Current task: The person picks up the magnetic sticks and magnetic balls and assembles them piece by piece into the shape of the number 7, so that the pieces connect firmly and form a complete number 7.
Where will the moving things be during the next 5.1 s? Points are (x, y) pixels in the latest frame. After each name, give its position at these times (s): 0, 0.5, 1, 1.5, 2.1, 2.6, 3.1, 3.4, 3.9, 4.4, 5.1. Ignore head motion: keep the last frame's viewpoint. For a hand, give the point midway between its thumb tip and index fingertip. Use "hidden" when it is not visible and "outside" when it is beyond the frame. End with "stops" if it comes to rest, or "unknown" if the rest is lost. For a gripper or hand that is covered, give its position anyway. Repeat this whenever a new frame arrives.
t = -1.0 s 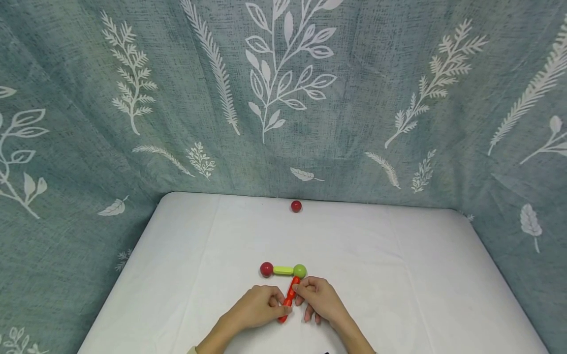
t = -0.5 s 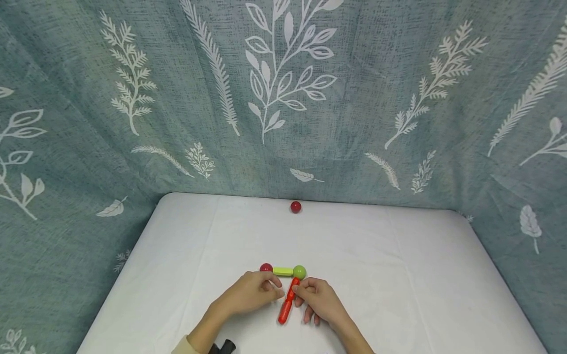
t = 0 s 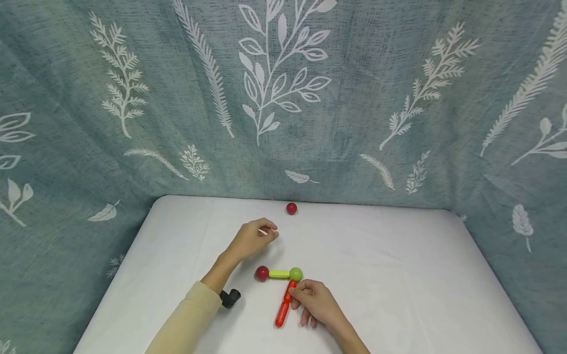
red magnetic ball: (291, 208) (291, 208) (291, 207) (291, 207) (291, 206) (277, 250) (264, 295) (263, 316) (267, 330) stops
left hand: (284, 230) (293, 206) (298, 204) (298, 205) (298, 205) (285, 248) (273, 291) (271, 312) (276, 328) stops

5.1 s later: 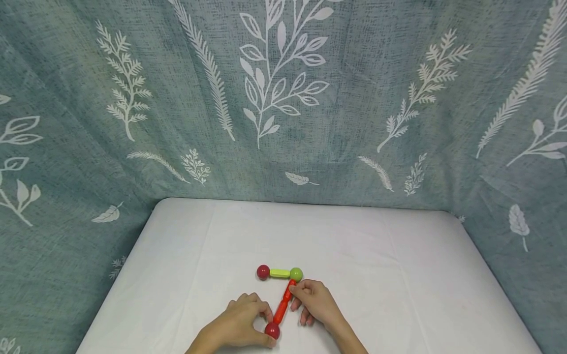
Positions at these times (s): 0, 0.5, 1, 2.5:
red magnetic ball: (272, 331) (272, 333) (272, 333) (292, 294)
red and green magnetic stick-and-ball assembly: (290, 288) (289, 289) (290, 290) (304, 259)
left hand: (280, 328) (275, 276) (274, 269) (289, 241)
right hand: (297, 287) (297, 287) (297, 288) (312, 258)

